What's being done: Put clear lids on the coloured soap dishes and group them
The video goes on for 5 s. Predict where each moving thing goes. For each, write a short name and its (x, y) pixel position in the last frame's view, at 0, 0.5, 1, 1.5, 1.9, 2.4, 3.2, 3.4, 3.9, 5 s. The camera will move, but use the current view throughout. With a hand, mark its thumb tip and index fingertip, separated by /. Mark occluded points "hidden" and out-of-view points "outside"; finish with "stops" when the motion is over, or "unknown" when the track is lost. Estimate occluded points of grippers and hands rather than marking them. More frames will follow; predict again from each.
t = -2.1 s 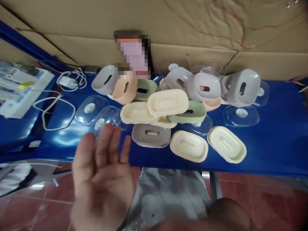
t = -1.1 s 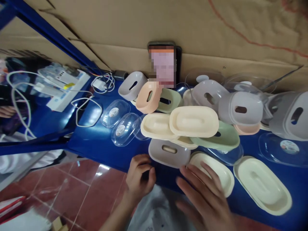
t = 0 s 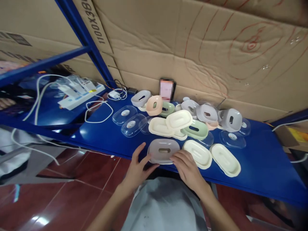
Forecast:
grey soap dish: (164, 151) (164, 148) (163, 150) (165, 152) (164, 149) (164, 149) (170, 158) (212, 158) (260, 169) (260, 169)
clear lid: (134, 125) (134, 125) (135, 125) (163, 149) (163, 145) (164, 145) (170, 154) (213, 155) (261, 166) (261, 166)
cream soap tray: (198, 154) (198, 154) (198, 154) (198, 154) (198, 154) (198, 154) (198, 154) (198, 154) (184, 158) hidden
green soap dish: (195, 130) (195, 130) (195, 130) (195, 130) (195, 130) (195, 130) (195, 130) (195, 130) (195, 130) (178, 151)
left hand: (155, 161)/(153, 154) (154, 159)/(157, 153) (138, 139)/(134, 127) (157, 163)/(161, 151) (158, 157)/(163, 145) (160, 158)/(165, 145) (165, 169)/(168, 155) (178, 174)/(185, 158) (176, 165)/(181, 161) (168, 162)/(173, 156)
right hand: (176, 162)/(168, 159) (171, 159)/(164, 154) (169, 162)/(164, 155) (172, 161)/(177, 145) (174, 157)/(170, 146) (171, 158)/(173, 143) (177, 167)/(175, 155) (214, 172)/(225, 162) (255, 177)/(275, 169) (185, 167)/(181, 157)

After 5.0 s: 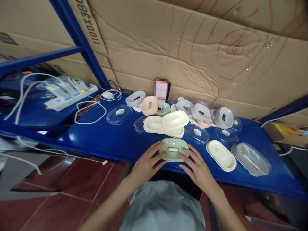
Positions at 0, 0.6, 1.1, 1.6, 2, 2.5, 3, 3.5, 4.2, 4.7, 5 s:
green soap dish: (174, 150) (173, 149) (173, 149) (175, 149) (173, 149) (174, 152) (175, 152) (239, 166) (248, 154) (250, 155) (250, 155)
clear lid: (140, 125) (138, 126) (124, 127) (176, 147) (174, 147) (174, 149) (175, 150) (242, 164) (250, 152) (252, 153) (252, 153)
cream soap tray: (221, 155) (221, 155) (221, 155) (221, 155) (221, 155) (221, 155) (221, 155) (221, 155) (221, 155) (201, 155) (187, 149)
cream soap tray: (175, 120) (175, 120) (175, 120) (175, 120) (175, 120) (175, 120) (175, 120) (175, 120) (175, 120) (169, 128) (159, 127)
cream soap tray: (155, 124) (155, 124) (155, 124) (155, 124) (155, 124) (155, 124) (155, 124) (155, 124) (155, 124) (149, 128) (145, 128)
left hand: (164, 161)/(169, 154) (142, 132)/(139, 122) (115, 134)/(112, 127) (169, 156)/(171, 145) (166, 159)/(166, 146) (168, 164)/(165, 148) (167, 163)/(168, 150) (164, 158)/(168, 149) (170, 148)/(175, 138) (160, 139)/(161, 134) (153, 137)/(155, 128)
right hand: (182, 165)/(177, 155) (181, 163)/(178, 151) (181, 163)/(181, 148) (182, 160)/(180, 145) (180, 161)/(177, 147) (180, 163)/(174, 151) (179, 166)/(177, 150) (238, 178)/(255, 169) (247, 161)/(259, 154) (204, 171)/(197, 161) (201, 133)/(197, 123)

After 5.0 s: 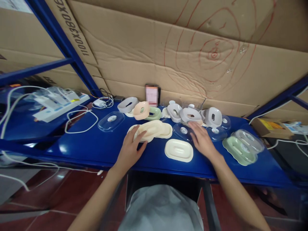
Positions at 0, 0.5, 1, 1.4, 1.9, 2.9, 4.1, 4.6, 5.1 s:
cream soap tray: (179, 150) (174, 155) hidden hidden hidden hidden hidden hidden hidden
grey soap dish: (191, 116) (184, 144) (173, 151) (172, 156) (171, 156) (173, 156) (252, 142) stops
clear lid: (182, 132) (182, 132) (178, 130) (186, 136) (168, 153) (173, 155) (253, 139) stops
peach soap dish: (188, 122) (188, 122) (188, 122) (188, 122) (188, 122) (188, 122) (188, 122) (178, 134) (167, 149)
clear lid: (216, 133) (216, 133) (216, 133) (216, 133) (216, 133) (216, 133) (210, 134) (208, 145) (203, 150)
left hand: (145, 141)/(146, 131) (169, 162)/(170, 159) (167, 166)/(170, 157) (165, 167)/(167, 147) (167, 167)/(166, 144) (167, 169)/(168, 146) (166, 164)/(170, 156) (165, 163)/(170, 150) (166, 163)/(169, 158)
right hand: (191, 134)/(187, 124) (184, 156)/(179, 147) (184, 150)/(179, 139) (193, 147)/(192, 137) (179, 167)/(174, 155) (178, 170)/(176, 154) (198, 140)/(200, 130) (192, 148)/(184, 146) (203, 161)/(204, 146)

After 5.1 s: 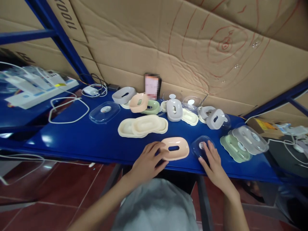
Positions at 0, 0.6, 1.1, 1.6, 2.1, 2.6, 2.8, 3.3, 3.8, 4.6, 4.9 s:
peach soap dish: (174, 148) (167, 146) (170, 152) (167, 144) (167, 148) (142, 154) (152, 147) (165, 151) (166, 152) stops
clear lid: (203, 147) (201, 133) (201, 133) (195, 147) (200, 142) (200, 142) (200, 142) (200, 142) (194, 148) (164, 151) (164, 152)
cream soap tray: (146, 124) (146, 124) (146, 124) (146, 124) (146, 124) (165, 133) (168, 153) hidden hidden hidden hidden
grey soap dish: (174, 110) (176, 115) (181, 128) (185, 130) stops
left hand: (165, 160)/(168, 154) (158, 156)/(161, 154) (160, 160)/(162, 159) (160, 154)/(162, 152) (159, 158)/(162, 157) (128, 170)/(130, 164) (140, 161)/(142, 158) (157, 163)/(161, 160) (154, 163)/(159, 158) (158, 166)/(159, 148) (158, 166)/(159, 147)
right hand: (201, 158)/(204, 143) (173, 123)/(174, 115) (190, 141)/(188, 130) (195, 159)/(193, 145) (181, 137)/(172, 130) (174, 147)/(171, 141) (175, 166)/(171, 159) (176, 164)/(170, 153) (191, 157)/(192, 142) (163, 164)/(162, 149) (168, 165)/(166, 153)

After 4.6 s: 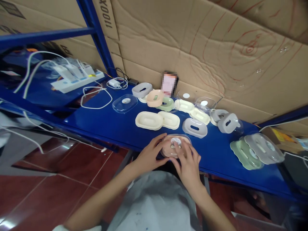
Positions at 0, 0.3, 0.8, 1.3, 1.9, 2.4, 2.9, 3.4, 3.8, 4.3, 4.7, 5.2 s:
peach soap dish: (176, 147) (175, 147) (163, 146) (123, 124) (126, 123) stops
clear lid: (176, 144) (176, 145) (163, 144) (121, 122) (125, 120) stops
grey soap dish: (195, 128) (195, 128) (195, 128) (195, 128) (202, 130) (182, 137) (180, 141) (179, 141) (179, 141) (177, 142) (163, 145) (160, 135)
cream soap tray: (169, 120) (169, 120) (169, 120) (169, 120) (177, 133) hidden hidden hidden hidden hidden hidden hidden
clear lid: hidden hidden hidden hidden (206, 104) (206, 104) (205, 105) (188, 126) (181, 135) (177, 139) (163, 143) (160, 133)
cream soap tray: (149, 121) (149, 121) (149, 121) (149, 121) (149, 121) (149, 121) (149, 121) (149, 121) (149, 121) (149, 121) (160, 118) (189, 131)
left hand: (168, 158)/(171, 141) (168, 158)/(171, 141) (155, 157)/(155, 142) (120, 135)/(111, 120) (168, 147)/(174, 143) (171, 148)/(176, 141) (170, 149)/(172, 144) (171, 149)/(172, 145) (172, 149)/(172, 132) (171, 151)/(174, 135) (155, 156)/(155, 140) (154, 144)/(153, 129)
right hand: (173, 157)/(174, 142) (177, 159)/(178, 146) (187, 149)/(185, 136) (175, 134)/(171, 124) (203, 138)/(201, 133) (184, 150)/(179, 143) (196, 117)/(201, 107) (188, 132)/(189, 119) (185, 144)/(184, 130) (180, 153)/(177, 140) (173, 131)/(166, 122) (193, 140)/(189, 137)

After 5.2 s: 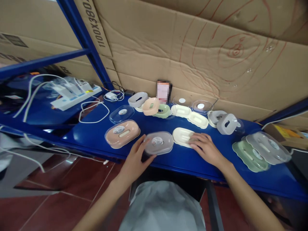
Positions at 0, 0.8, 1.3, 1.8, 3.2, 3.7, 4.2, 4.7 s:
grey soap dish: (158, 144) (157, 132) stops
clear lid: (158, 141) (156, 129) stops
cream soap tray: (186, 137) (182, 152) hidden hidden hidden hidden hidden hidden
green soap dish: (163, 111) (184, 132) (179, 150) (180, 151) (179, 151) (187, 135) (179, 126) (179, 126)
clear lid: hidden (166, 112) (166, 112) (166, 112) (180, 149) (188, 133) (181, 123) (181, 123)
cream soap tray: (181, 111) (181, 111) (181, 111) (180, 112) (186, 114) (186, 114) (194, 118) (184, 153)
left hand: (153, 153)/(150, 138) (174, 159)/(180, 150) (172, 160)/(173, 156) (172, 162)/(173, 158) (171, 161)/(171, 142) (170, 158)/(174, 147) (170, 158)/(175, 149) (174, 167)/(180, 158)
right hand: (192, 145)/(188, 143) (195, 145)/(190, 138) (189, 163)/(182, 156) (177, 122)/(172, 118) (185, 163)/(180, 150) (188, 146)/(186, 134) (196, 126)/(194, 122) (207, 160)/(204, 147)

